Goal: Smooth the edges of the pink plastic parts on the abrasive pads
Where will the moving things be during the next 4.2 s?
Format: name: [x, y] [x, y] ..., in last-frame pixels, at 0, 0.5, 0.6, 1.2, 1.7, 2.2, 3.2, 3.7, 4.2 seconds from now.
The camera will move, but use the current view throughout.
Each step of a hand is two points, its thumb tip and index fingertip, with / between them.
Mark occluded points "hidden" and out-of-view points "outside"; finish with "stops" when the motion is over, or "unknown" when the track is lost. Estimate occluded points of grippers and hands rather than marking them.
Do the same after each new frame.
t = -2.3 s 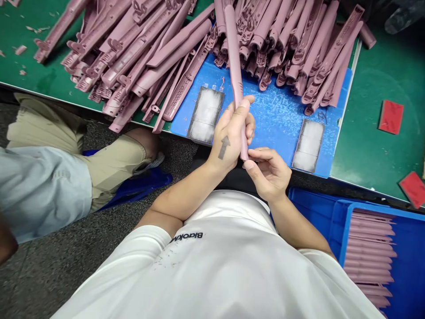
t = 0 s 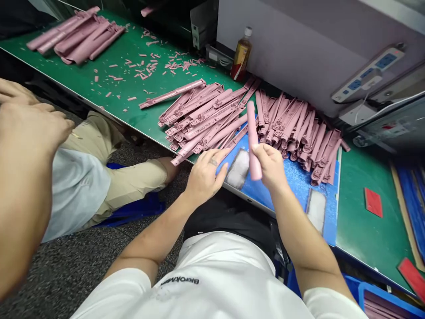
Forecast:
long pink plastic shell: [253, 140] [334, 196] [356, 198] [353, 201] [349, 194] [367, 204] [417, 243] outside [389, 191]
long pink plastic shell: hidden hidden hidden hidden hidden hidden [232, 129] [263, 121] [271, 123]
right hand: [248, 150]/[256, 165] [285, 200]/[278, 195] [325, 184]/[313, 189] [326, 193]/[318, 206] [313, 190]/[307, 205] [317, 194]/[310, 207] [372, 200]/[357, 218] [390, 202]/[360, 213] [362, 187]/[351, 207]

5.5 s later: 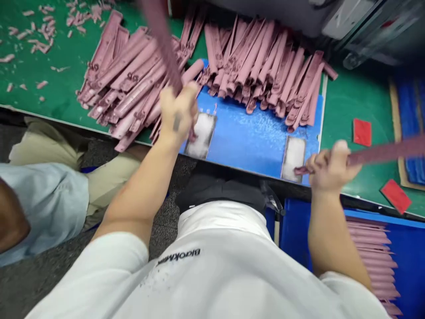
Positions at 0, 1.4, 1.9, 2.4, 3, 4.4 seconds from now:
long pink plastic shell: [375, 154] [363, 101] [316, 162] [391, 154] [371, 133] [335, 97]
long pink plastic shell: [167, 55] [190, 62] [192, 131] [145, 95] [184, 75] hidden
left hand: [195, 70]/[189, 90] [199, 69]/[193, 88] [190, 131]/[191, 130] [199, 113]/[189, 117] [202, 75]/[197, 96] unknown
right hand: [342, 122]/[331, 150] [349, 106]/[325, 132] [314, 165]/[313, 161] [335, 130]/[333, 142] [354, 109]/[325, 129] [311, 103]/[310, 116]

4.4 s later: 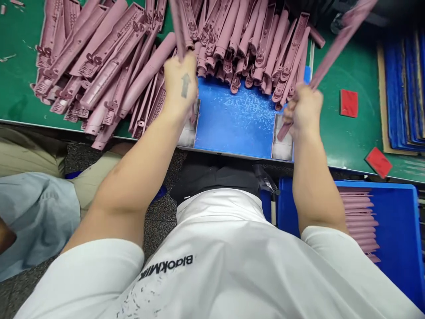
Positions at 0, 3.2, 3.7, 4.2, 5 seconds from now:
long pink plastic shell: [325, 66] [372, 125] [290, 45] hidden hidden
right hand: [301, 76]/[300, 91] [362, 83]/[341, 85] [292, 33]/[284, 25] [123, 75]/[139, 82] [297, 109]/[306, 115]

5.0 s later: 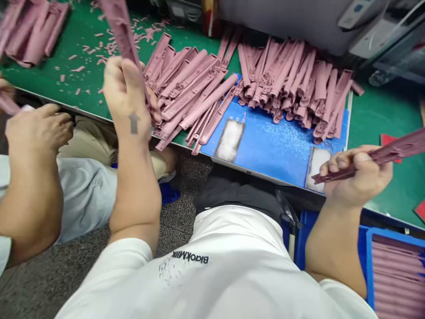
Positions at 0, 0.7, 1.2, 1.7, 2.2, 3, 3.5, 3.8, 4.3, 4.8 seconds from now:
long pink plastic shell: [388, 153] [406, 144] [414, 147] [414, 160] [401, 184] outside [333, 193] outside [420, 178] [415, 175]
long pink plastic shell: [127, 49] [269, 102] [292, 120] [266, 115] [210, 111] [220, 114] [223, 154] [224, 115] [207, 107] [216, 107]
left hand: [135, 56]/[148, 69] [267, 123]/[243, 142] [276, 132]/[248, 151] [280, 133]/[247, 150] [218, 108]/[215, 127] [232, 102]/[218, 132] [226, 156]/[221, 139] [226, 129]/[238, 131] [230, 110]/[228, 133] [237, 107]/[231, 129]
right hand: [354, 154]/[360, 159] [353, 155]/[325, 168] [337, 155]/[311, 166] [350, 152]/[320, 162] [392, 171]/[378, 185] [398, 163]/[362, 177] [341, 198]/[345, 183] [388, 194]/[394, 179] [404, 149]/[364, 168] [423, 150]/[366, 166]

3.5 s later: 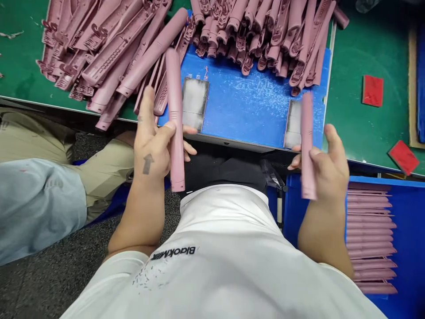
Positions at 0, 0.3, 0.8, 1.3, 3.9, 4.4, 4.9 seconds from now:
long pink plastic shell: [307, 144] [411, 116] [397, 106] [391, 103] outside outside outside
long pink plastic shell: [175, 120] [131, 41] [118, 42] [137, 44] outside outside outside
left hand: [175, 119]/[169, 100] [149, 71]/[172, 74] [166, 51]/[170, 86] [174, 46]/[174, 80] [199, 8]/[192, 50] [197, 20]/[196, 61] [200, 9]/[195, 56]
right hand: [315, 148]/[319, 131] [361, 127]/[368, 109] [383, 72]/[339, 110] [404, 66]/[341, 107] [392, 26]/[342, 80] [382, 39]/[330, 82] [384, 26]/[337, 76]

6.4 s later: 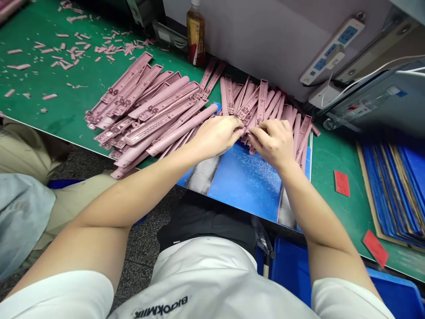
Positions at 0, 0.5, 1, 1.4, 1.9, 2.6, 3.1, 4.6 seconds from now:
long pink plastic shell: hidden hidden hidden hidden hidden hidden [212, 127] [352, 183]
long pink plastic shell: hidden hidden hidden hidden hidden hidden [120, 184] [262, 155]
long pink plastic shell: hidden hidden hidden hidden [179, 113] [189, 115] stops
left hand: [240, 132]/[244, 133] [247, 132]/[249, 135] [245, 132]/[247, 135] [235, 167]/[235, 172] [138, 177]/[142, 171] [163, 152]/[164, 147] [100, 200]/[113, 207] [239, 170]/[215, 185]
right hand: [249, 132]/[249, 133] [253, 134]/[255, 132] [254, 134]/[254, 133] [254, 129]/[253, 119] [163, 128]/[174, 132] [190, 127]/[193, 130] [207, 132]/[214, 135] [303, 197]/[299, 207]

